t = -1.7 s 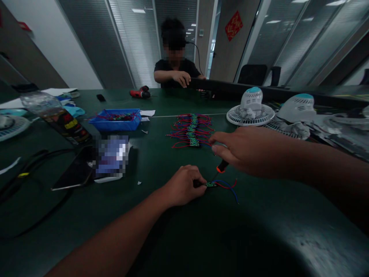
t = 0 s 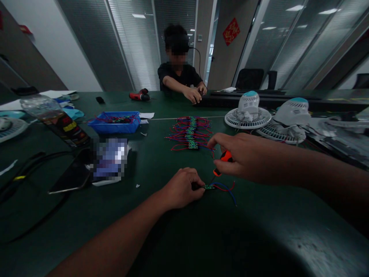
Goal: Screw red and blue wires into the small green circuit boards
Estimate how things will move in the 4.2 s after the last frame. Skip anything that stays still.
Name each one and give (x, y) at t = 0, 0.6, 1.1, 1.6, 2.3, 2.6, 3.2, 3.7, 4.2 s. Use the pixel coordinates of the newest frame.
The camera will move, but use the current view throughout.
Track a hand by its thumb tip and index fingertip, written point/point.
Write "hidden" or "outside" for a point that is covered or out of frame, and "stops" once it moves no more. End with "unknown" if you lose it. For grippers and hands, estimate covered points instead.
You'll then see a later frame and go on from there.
right hand: (215, 161)/(209, 149) (210, 153)/(216, 159) (216, 164)/(211, 149) (211, 153)/(214, 156) (215, 160)/(210, 148) (215, 164)/(208, 151) (214, 155)/(211, 148) (215, 165)/(211, 150) (213, 154)/(213, 153)

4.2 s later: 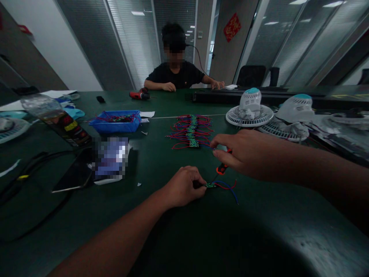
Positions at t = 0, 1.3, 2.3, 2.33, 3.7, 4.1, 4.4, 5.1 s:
orange and black screwdriver: (224, 165) (224, 160) (223, 160) (223, 160) (242, 159) (242, 165) (241, 167) (241, 170)
small green circuit board with red and blue wires: (210, 185) (210, 185) (210, 185) (210, 185) (206, 170) (202, 158) (199, 161) (201, 163)
left hand: (205, 189)/(206, 189) (205, 189)/(206, 189) (205, 189)/(205, 189) (205, 189)/(205, 189) (203, 175)/(203, 171) (201, 165)/(200, 163) (203, 166)/(197, 158) (203, 169)/(200, 159)
right hand: (215, 152)/(214, 152) (218, 159)/(214, 144) (218, 159)/(212, 140) (218, 159)/(211, 140) (239, 149)/(242, 156) (245, 161)/(244, 164) (245, 162)/(244, 165) (248, 161)/(241, 165)

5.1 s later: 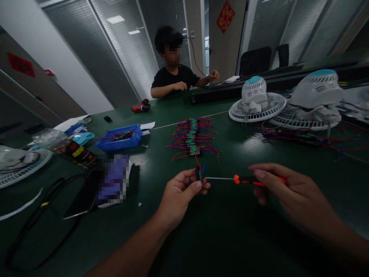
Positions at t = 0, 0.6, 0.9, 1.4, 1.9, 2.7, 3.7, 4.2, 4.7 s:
right hand: (254, 170)/(249, 173) (258, 168)/(246, 168) (250, 169)/(246, 165) (250, 173)/(251, 165) (248, 168)/(242, 166) (254, 163)/(242, 165) (259, 160)/(245, 161) (251, 169)/(247, 162) (258, 160)/(244, 165)

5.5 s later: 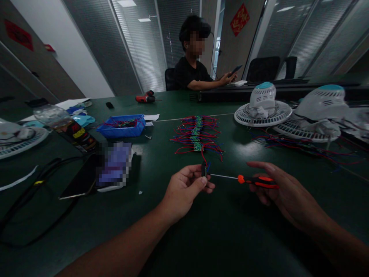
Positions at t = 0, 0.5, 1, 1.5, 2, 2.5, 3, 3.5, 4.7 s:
right hand: (263, 163)/(247, 164) (256, 171)/(253, 161) (261, 163)/(247, 165) (258, 172)/(255, 162) (257, 168)/(251, 162) (268, 162)/(250, 166) (259, 174)/(255, 162) (258, 169)/(251, 164) (256, 174)/(254, 162)

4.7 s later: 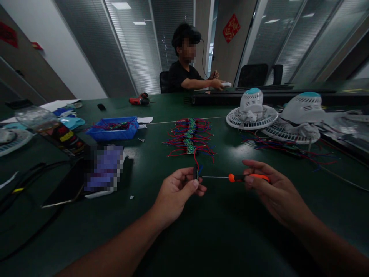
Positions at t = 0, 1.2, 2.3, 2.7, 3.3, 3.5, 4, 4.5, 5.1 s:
right hand: (244, 175)/(243, 163) (249, 165)/(238, 166) (247, 173)/(241, 163) (245, 175)/(242, 164) (248, 167)/(237, 166) (246, 169)/(238, 165) (246, 172)/(243, 161) (244, 177)/(240, 174) (228, 183)/(225, 180)

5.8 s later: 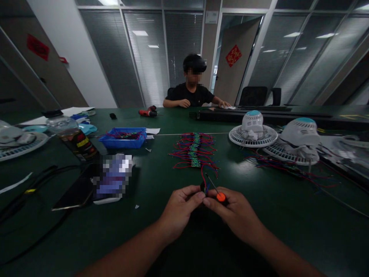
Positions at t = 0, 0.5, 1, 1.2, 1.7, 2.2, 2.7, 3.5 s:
orange and black screwdriver: (221, 197) (222, 198) (225, 198) (227, 200) (228, 201) (222, 200) (216, 196) (224, 150)
small green circuit board with red and blue wires: (205, 191) (207, 192) (210, 199) (212, 202) (214, 204) (213, 200) (204, 191) hidden
small black plastic housing: (202, 189) (205, 190) (208, 196) (209, 198) (210, 201) (210, 197) (200, 189) (194, 201)
left hand: (207, 193)/(211, 191) (207, 196)/(209, 193) (213, 204)/(214, 202) (215, 208)/(215, 208) (216, 209)/(218, 210) (215, 208)/(212, 204) (208, 195)/(206, 193) (206, 198)/(209, 195)
right hand: (206, 200)/(208, 207) (206, 203)/(209, 211) (209, 211)/(210, 217) (211, 213)/(213, 220) (214, 215)/(218, 224) (214, 211)/(220, 219) (208, 201)/(211, 211) (224, 154)/(225, 150)

